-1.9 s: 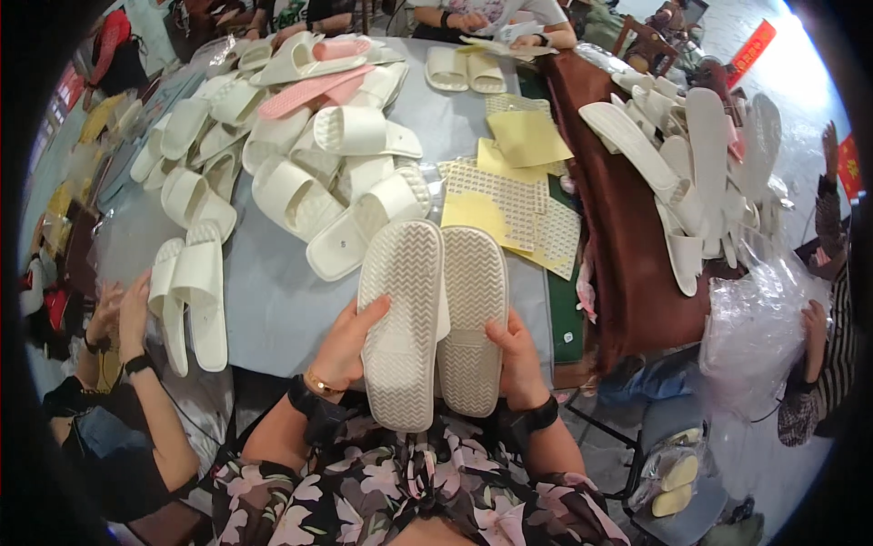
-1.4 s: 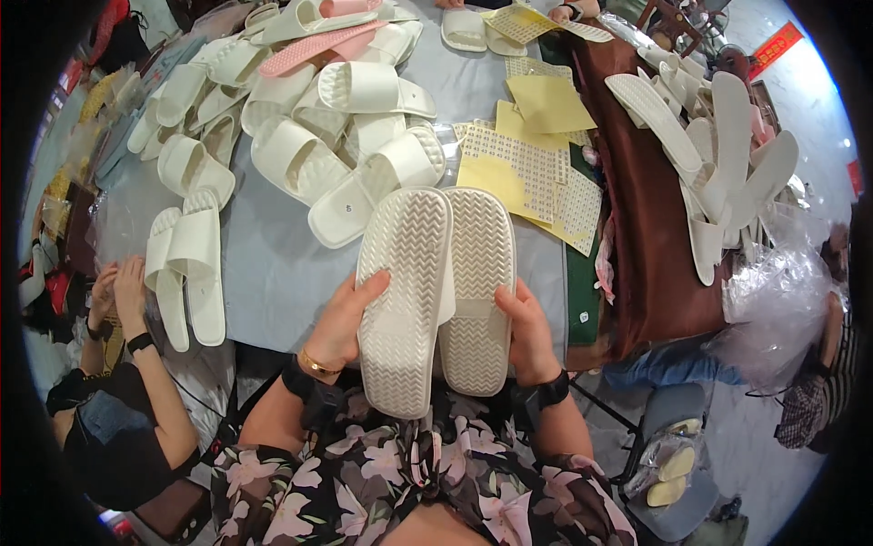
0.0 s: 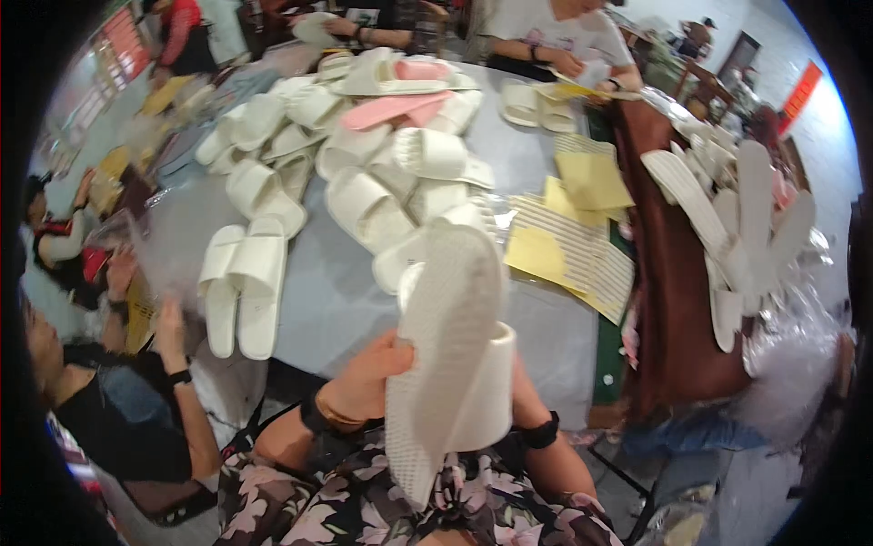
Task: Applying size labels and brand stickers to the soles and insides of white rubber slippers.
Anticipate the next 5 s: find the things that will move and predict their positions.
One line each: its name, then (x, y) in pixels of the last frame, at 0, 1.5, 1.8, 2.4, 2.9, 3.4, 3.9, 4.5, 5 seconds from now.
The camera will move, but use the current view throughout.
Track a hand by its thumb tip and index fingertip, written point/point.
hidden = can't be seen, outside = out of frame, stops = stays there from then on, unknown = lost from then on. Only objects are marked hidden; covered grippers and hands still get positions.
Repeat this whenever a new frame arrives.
white rubber slipper: (447, 358) (459, 333) (476, 334) (447, 348) (552, 338) (566, 353) (542, 335) (531, 333) (531, 332)
white rubber slipper: (412, 284) (508, 356) (526, 351) (514, 337) (495, 318) (493, 324) (462, 315) stops
left hand: (404, 352)/(449, 330) (453, 333)/(455, 307) (469, 336)/(466, 306) (437, 323)/(456, 316) (529, 381)/(521, 317) (474, 342)/(456, 300) (448, 335)/(429, 302) (444, 341)/(429, 305) (444, 348)/(423, 313)
right hand: (467, 358)/(476, 322) (515, 361)/(546, 329) (513, 372)/(548, 328) (530, 358)/(538, 325) (552, 367)/(542, 341) (576, 354)/(566, 344) (554, 349)/(575, 326) (544, 350)/(566, 321) (547, 359)/(574, 335)

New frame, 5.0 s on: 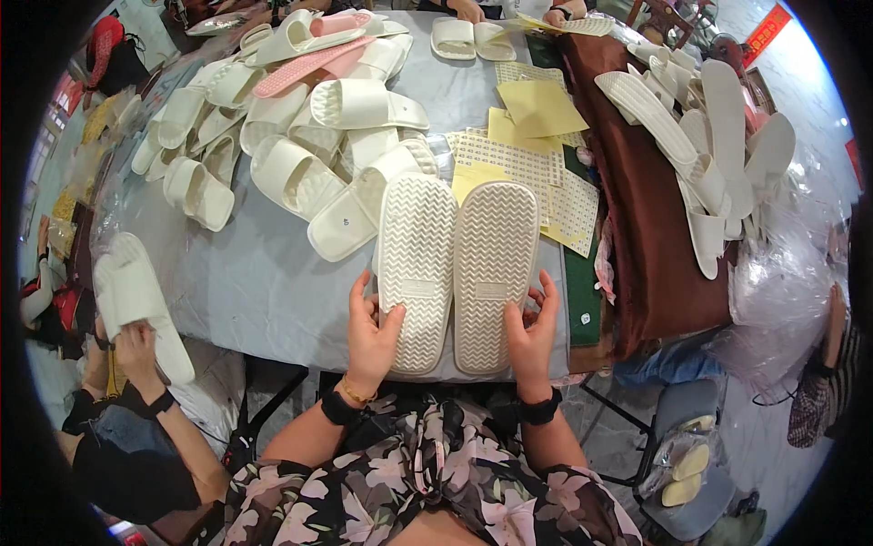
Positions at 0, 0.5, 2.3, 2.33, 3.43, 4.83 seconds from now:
white rubber slipper: (492, 277) hidden (474, 293) (473, 293) (463, 299) (490, 301)
white rubber slipper: (415, 273) (492, 270) (406, 310) (404, 310) (380, 278) (408, 293)
left hand: (398, 309)/(372, 275) (461, 376)/(464, 336) (377, 305)/(372, 280) (378, 309)/(365, 280) (379, 332)/(330, 271) (391, 311)/(375, 261)
right hand: (513, 305)/(540, 275) (492, 303)/(484, 277) (491, 306)/(512, 283) (488, 305)/(513, 277) (492, 293)/(503, 288) (519, 302)/(528, 297)

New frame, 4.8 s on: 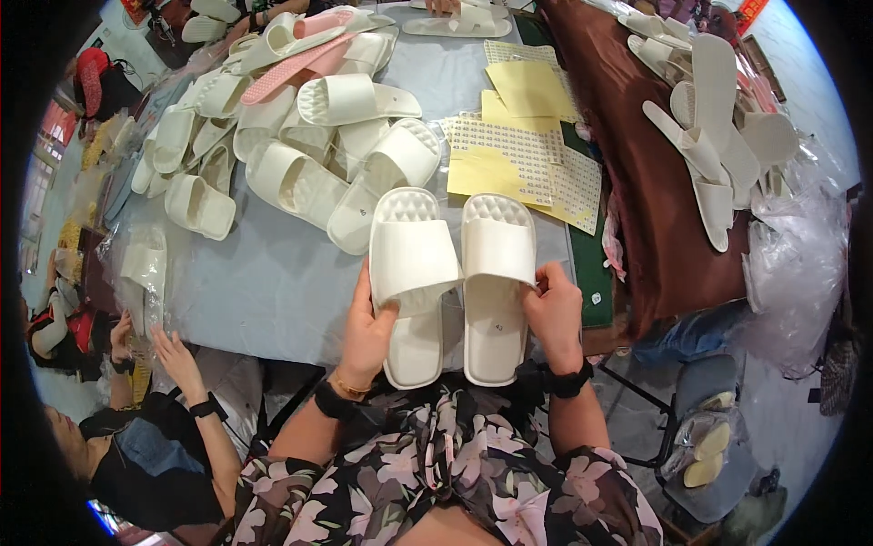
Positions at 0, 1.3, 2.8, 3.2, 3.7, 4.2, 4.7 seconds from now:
small round size sticker: (499, 328) (499, 328) hidden hidden (586, 297) stops
left hand: (397, 304)/(378, 254) (465, 340)/(481, 320) (476, 331)/(488, 308) stops
right hand: (527, 286)/(536, 280) (517, 310)/(521, 301) (513, 324)/(513, 312) (508, 323)/(512, 314) (591, 303)/(591, 304) (599, 296)/(604, 298) (603, 294)/(610, 296)

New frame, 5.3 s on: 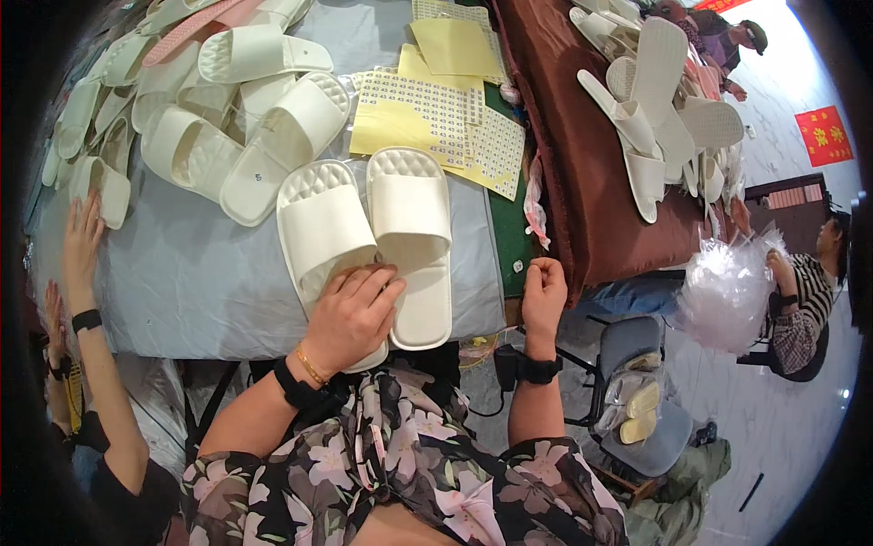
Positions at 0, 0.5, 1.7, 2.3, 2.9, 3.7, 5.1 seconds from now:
small round size sticker: (529, 268) (519, 266) (521, 263) (525, 295) hidden hidden hidden
small round size sticker: (517, 266) (517, 266) (519, 265) (524, 295) hidden hidden hidden
right hand: (535, 265)/(534, 263) (533, 270)/(523, 264) (526, 262)/(528, 262) (536, 293)/(527, 290) (479, 340)/(479, 334) (476, 354)/(475, 349) (563, 319)/(557, 313)

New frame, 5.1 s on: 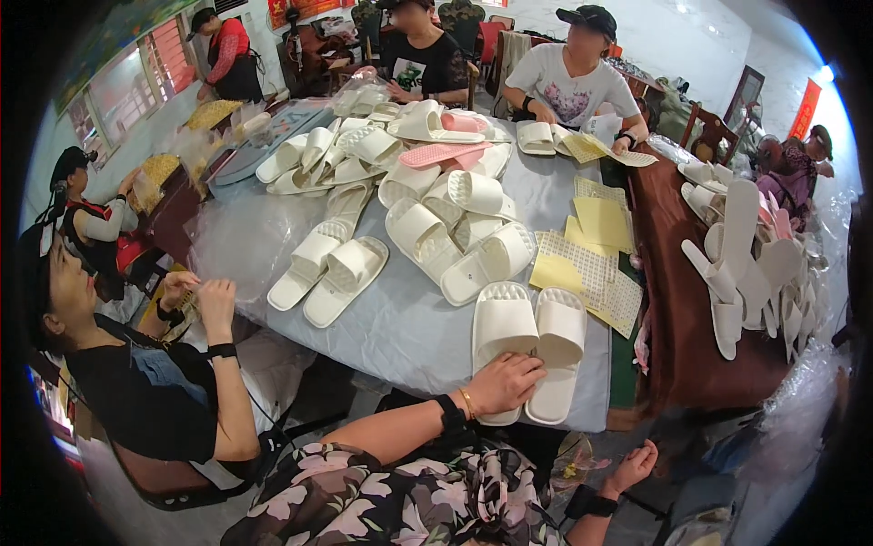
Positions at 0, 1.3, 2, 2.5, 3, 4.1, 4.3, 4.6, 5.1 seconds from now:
right hand: (649, 447)/(645, 441) (635, 428)/(630, 423) (615, 367)/(612, 363) (595, 315)/(593, 308) (602, 312)/(598, 303) (586, 284)/(588, 280) stops

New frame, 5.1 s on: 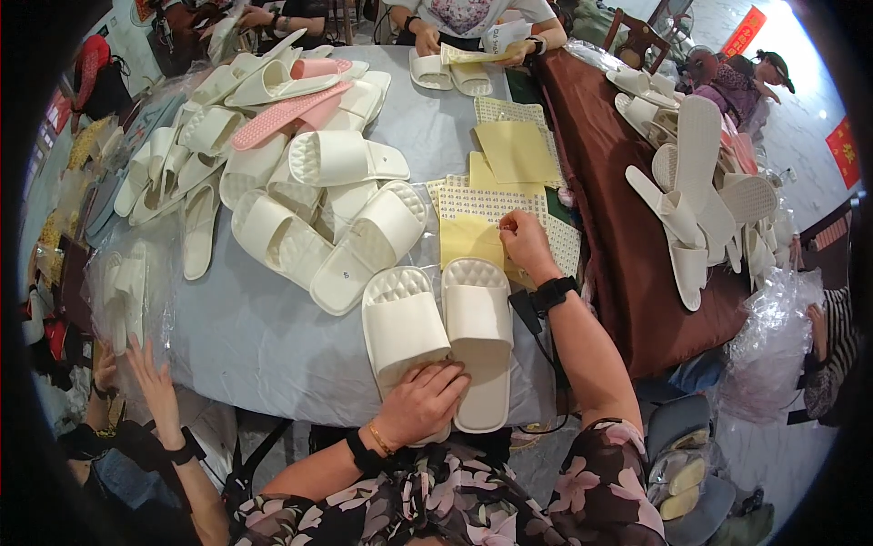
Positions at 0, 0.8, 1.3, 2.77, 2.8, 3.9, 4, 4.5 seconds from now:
right hand: (502, 232)/(502, 227) (511, 234)/(512, 230) (523, 225)/(520, 220) (507, 232)/(505, 226) stops

